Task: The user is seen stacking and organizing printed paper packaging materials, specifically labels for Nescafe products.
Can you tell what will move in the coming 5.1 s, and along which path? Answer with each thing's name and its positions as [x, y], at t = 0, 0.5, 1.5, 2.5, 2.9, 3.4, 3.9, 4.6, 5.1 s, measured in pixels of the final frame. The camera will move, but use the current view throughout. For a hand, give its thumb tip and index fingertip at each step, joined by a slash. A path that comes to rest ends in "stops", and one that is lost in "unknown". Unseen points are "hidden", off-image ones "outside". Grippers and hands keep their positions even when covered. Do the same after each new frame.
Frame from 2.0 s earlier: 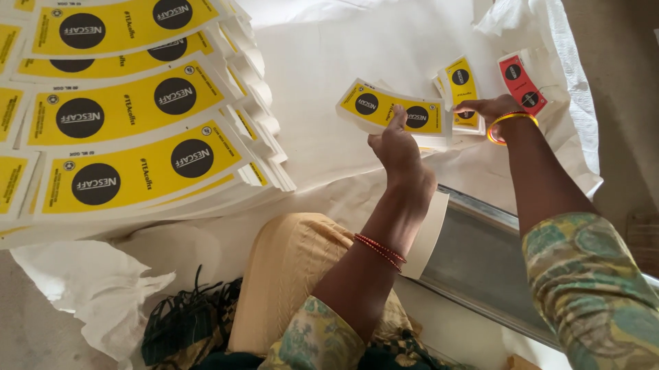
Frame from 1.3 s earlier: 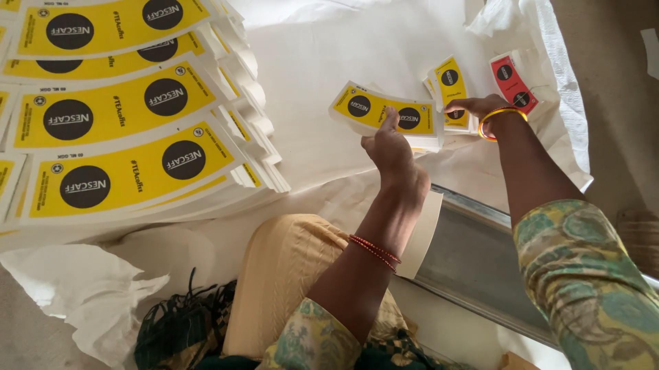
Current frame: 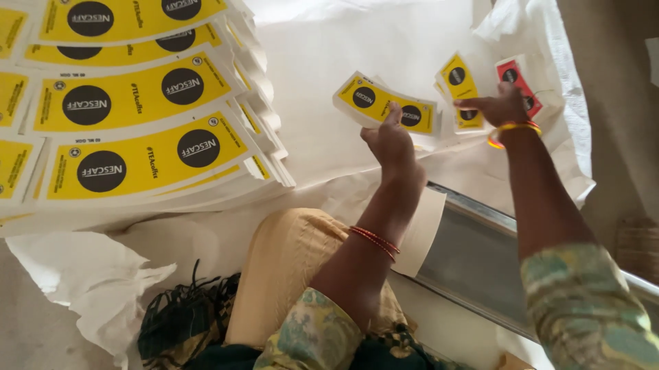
stack of yellow Nescafe labels: [387, 107] [508, 221] [548, 294] [545, 284] [546, 271] [546, 264] [544, 266] [556, 276] [595, 227]
stack of yellow Nescafe labels: [460, 94] [543, 293] [530, 321] [525, 317] [529, 314] [530, 312] [535, 304] [506, 299] [501, 289]
left hand: [396, 104]/[385, 109] [508, 220]/[495, 205] [517, 298]/[546, 279] [491, 298]/[535, 269] [500, 270]/[538, 248] [512, 260]/[539, 230] [506, 260]/[537, 244] [522, 279]/[535, 252] [568, 252]/[554, 194]
right hand: [461, 105]/[490, 89] [571, 325]/[559, 272] [523, 328]/[570, 279] [528, 336]/[603, 304] [536, 338]/[583, 317] [554, 354]/[561, 338] [580, 324]/[594, 308] [510, 331]/[516, 292] [509, 324]/[504, 273]

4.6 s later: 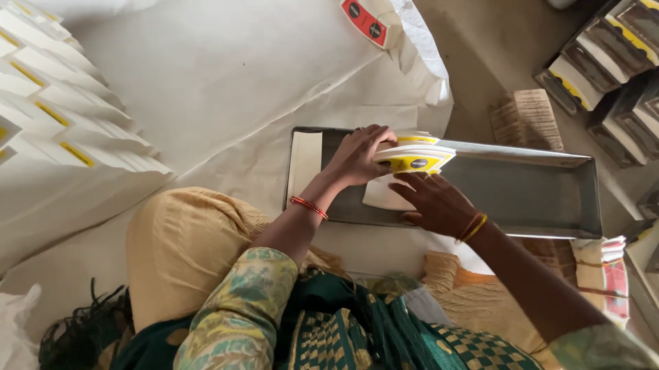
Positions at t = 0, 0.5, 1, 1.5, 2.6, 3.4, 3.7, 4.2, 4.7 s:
stack of yellow Nescafe labels: [414, 155] [405, 95] [350, 87] [409, 146] [412, 183] [419, 182] [416, 183] [434, 173] [417, 169]
stack of yellow Nescafe labels: [388, 194] [385, 189] [386, 156] [430, 184] hidden hidden hidden hidden hidden
left hand: [392, 170]/[391, 143] [390, 125]/[372, 83] [361, 97]/[359, 82] [408, 166]/[415, 153] [387, 209]/[404, 148] [388, 197]/[401, 154] [381, 205]/[395, 159] [394, 195]/[399, 153] [396, 193]/[397, 149]
right hand: [403, 220]/[392, 184] [403, 215]/[382, 173] [407, 174]/[395, 151] [448, 175]/[436, 154] [411, 209]/[415, 149] [426, 209]/[437, 156] [421, 213]/[435, 156] [436, 203]/[439, 148] [424, 203]/[464, 148]

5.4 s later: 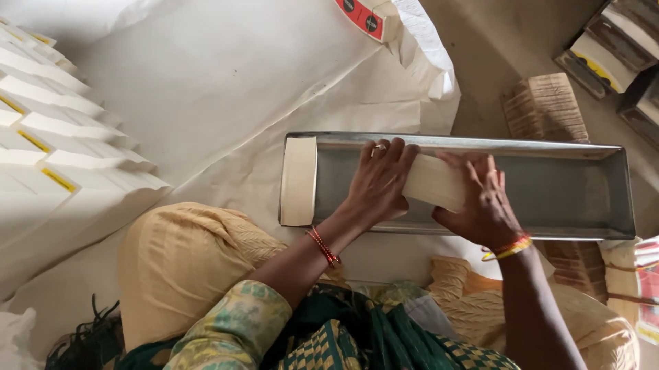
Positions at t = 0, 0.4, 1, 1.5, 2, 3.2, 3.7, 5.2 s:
stack of yellow Nescafe labels: [432, 182] [411, 179] [407, 186] [351, 168] [335, 181] [333, 197] [333, 184] [330, 175]
left hand: [396, 194]/[412, 150] [388, 196]/[401, 141] [385, 169]/[407, 144] [242, 124]/[235, 83] [324, 135]/[326, 120] [356, 152]/[343, 141] [303, 130]/[304, 128] [283, 140]/[266, 134]
right hand: [434, 213]/[440, 152] [404, 210]/[423, 153] [401, 210]/[420, 161] [341, 193]/[381, 177] [311, 214]/[359, 175] [352, 201]/[350, 190] [353, 199]/[349, 190] [326, 193]/[351, 167]

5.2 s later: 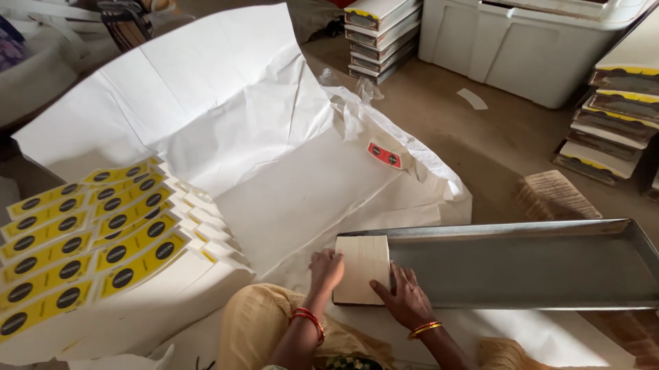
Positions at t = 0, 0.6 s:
left hand: [342, 253]/[330, 252] [372, 263]/[350, 237]
right hand: [374, 284]/[394, 264] [393, 280]/[400, 270]

